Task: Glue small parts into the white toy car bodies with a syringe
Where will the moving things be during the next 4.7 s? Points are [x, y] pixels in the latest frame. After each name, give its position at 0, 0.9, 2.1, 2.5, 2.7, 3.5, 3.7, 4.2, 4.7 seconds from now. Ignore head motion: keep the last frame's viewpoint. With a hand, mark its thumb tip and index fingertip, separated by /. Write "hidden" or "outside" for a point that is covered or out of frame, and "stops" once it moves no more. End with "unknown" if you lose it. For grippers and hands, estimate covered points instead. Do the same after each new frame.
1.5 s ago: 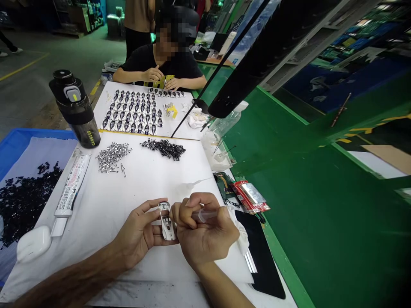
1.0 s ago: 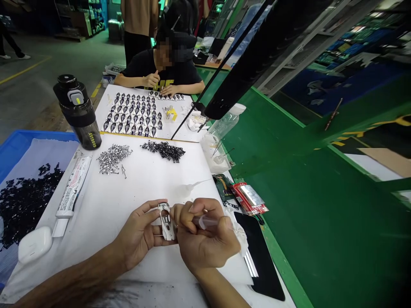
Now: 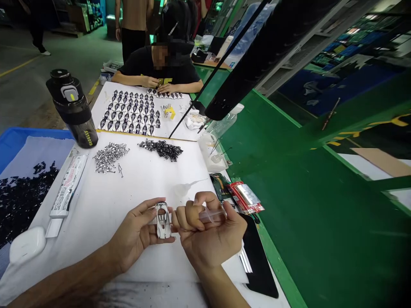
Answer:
white toy car body: [163, 220] [163, 220] [163, 219] [163, 218] [162, 221] [162, 221] [157, 216] [155, 208] [154, 203]
clear glue syringe: [209, 216] [203, 216] [205, 217] [288, 212] [230, 184] stops
small black plastic part: hidden hidden hidden hidden hidden hidden [250, 214] [160, 211] [155, 207]
left hand: [161, 207]/[166, 200] [160, 206]/[166, 199] [160, 206]/[165, 198] [160, 207]/[163, 199] [160, 206]/[162, 199] [161, 206]/[164, 200] [155, 201]/[157, 191] [150, 198]/[151, 187] [152, 197]/[151, 186]
right hand: [227, 199]/[200, 208] [218, 198]/[196, 213] [219, 197]/[198, 215] [312, 201]/[269, 196] [251, 169]/[265, 169] [194, 160]/[196, 155] [227, 199]/[249, 192] [168, 219]/[161, 212] [163, 218]/[154, 206]

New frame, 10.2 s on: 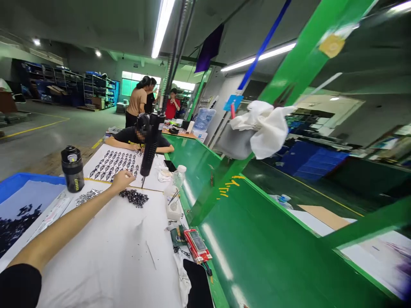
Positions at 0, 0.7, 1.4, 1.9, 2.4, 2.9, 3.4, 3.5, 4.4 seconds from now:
white toy car body: hidden [101, 269] [106, 255] [108, 237] [109, 242] [105, 249] [105, 249] [105, 249] [105, 254]
small silver trim part: hidden hidden [109, 211] [113, 232] [114, 229] [109, 232] [108, 232] [108, 233] [110, 241]
left hand: [137, 177]/[136, 175] [113, 252]/[114, 253] [112, 239]/[117, 235] [113, 228]/[113, 237] [113, 229]/[116, 224] [110, 232]/[114, 237] [110, 233]/[114, 236] [111, 234]/[113, 235] [110, 234]/[112, 242]

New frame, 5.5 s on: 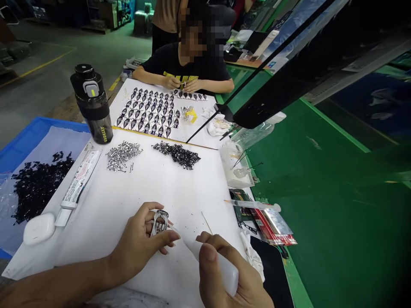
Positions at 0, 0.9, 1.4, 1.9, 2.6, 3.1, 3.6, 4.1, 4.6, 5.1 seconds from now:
small translucent squeeze bottle: [218, 268] [220, 270] [217, 272] [227, 208] [199, 197] stops
thin dark applicator stick: [240, 160] [240, 160] [240, 160] [240, 160] [240, 160] [240, 160] [225, 217] [185, 227] [186, 229] [224, 191]
left hand: [179, 229]/[165, 209] [178, 230]/[165, 210] [179, 230]/[165, 210] [165, 213]/[168, 218] [162, 221]/[166, 231] [163, 222]/[166, 232] [166, 222]/[168, 226] [168, 221]/[168, 217] [167, 219]/[167, 216] [167, 223]/[167, 224]
right hand: [199, 243]/[205, 271] [201, 242]/[199, 266] [198, 241]/[198, 262] [230, 206]/[227, 199] [325, 178]/[301, 177] [261, 157]/[264, 158] [258, 239]/[309, 247] [198, 233]/[209, 232] [202, 233]/[210, 236] [311, 240]/[375, 242]

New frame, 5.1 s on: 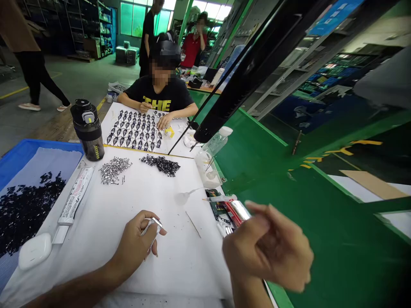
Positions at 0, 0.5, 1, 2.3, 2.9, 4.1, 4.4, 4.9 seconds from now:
white toy car body: [152, 228] [152, 229] [152, 231] [164, 236] [162, 233] [162, 230] stops
clear glue syringe: [221, 198] [221, 198] [221, 198] [207, 214] [196, 219] [196, 223] stops
thin dark applicator stick: [196, 184] [209, 164] stops
left hand: [158, 222]/[159, 224] [159, 223]/[158, 225] [159, 226]/[158, 229] [161, 221]/[166, 213] [157, 219]/[162, 210] stops
right hand: [246, 211]/[264, 201] [233, 162]/[229, 159] [240, 160]/[236, 155] [236, 193]/[186, 196] [206, 202]/[190, 218] [208, 205]/[190, 223] [208, 205]/[190, 224] [210, 208]/[188, 226]

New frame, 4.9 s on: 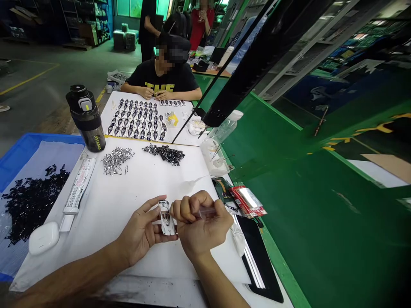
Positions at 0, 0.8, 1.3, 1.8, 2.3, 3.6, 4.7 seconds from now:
white toy car body: [167, 217] [165, 215] [165, 215] [165, 216] [165, 216] [164, 217] [152, 204]
clear glue syringe: [204, 212] [221, 193] [213, 212] [205, 213] [204, 213] [219, 199] [219, 199]
left hand: [162, 205]/[166, 197] [161, 204]/[163, 195] [160, 206]/[165, 194] [161, 206]/[167, 196] [161, 206]/[167, 197] [162, 205]/[165, 197] [149, 192]/[152, 184]
right hand: [220, 195]/[195, 214] [248, 183]/[237, 193] [219, 194]/[202, 208] [212, 195]/[201, 211] [212, 194]/[198, 214] [244, 193]/[246, 191] [168, 186]/[165, 176]

